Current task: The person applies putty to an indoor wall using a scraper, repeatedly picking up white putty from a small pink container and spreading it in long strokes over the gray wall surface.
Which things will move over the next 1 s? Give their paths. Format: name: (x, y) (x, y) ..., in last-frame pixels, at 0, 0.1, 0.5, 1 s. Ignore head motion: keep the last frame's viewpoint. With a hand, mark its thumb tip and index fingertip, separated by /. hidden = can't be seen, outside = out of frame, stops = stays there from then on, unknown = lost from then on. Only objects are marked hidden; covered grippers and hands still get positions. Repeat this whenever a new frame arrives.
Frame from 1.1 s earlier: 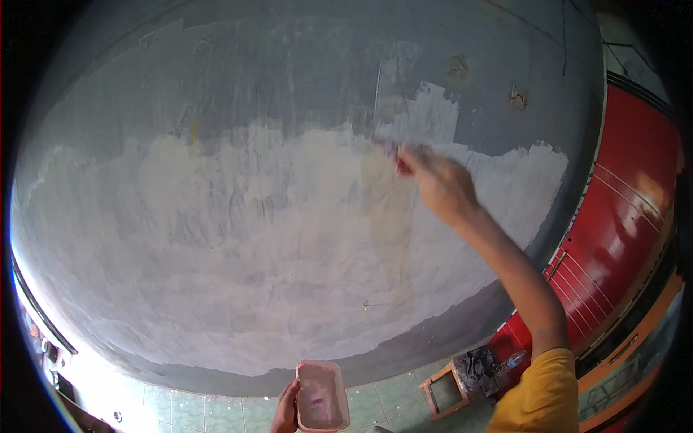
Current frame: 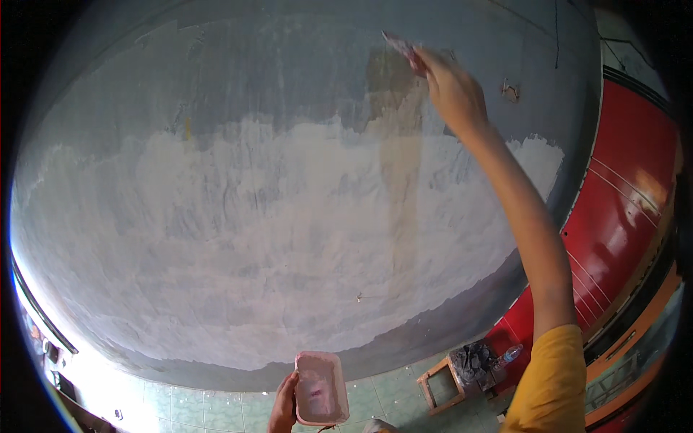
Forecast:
red-handled putty scraper: (403, 50) (394, 54) (386, 50) (370, 79)
small pink putty container: (321, 388) (323, 387) (334, 384) (339, 386)
left hand: (292, 371)/(305, 367) (294, 371)/(308, 368) (304, 372)/(314, 366) (306, 381)/(316, 368)
right hand: (430, 68)/(415, 46) (417, 69)/(403, 49) (407, 78)/(399, 66) (392, 107)/(381, 83)

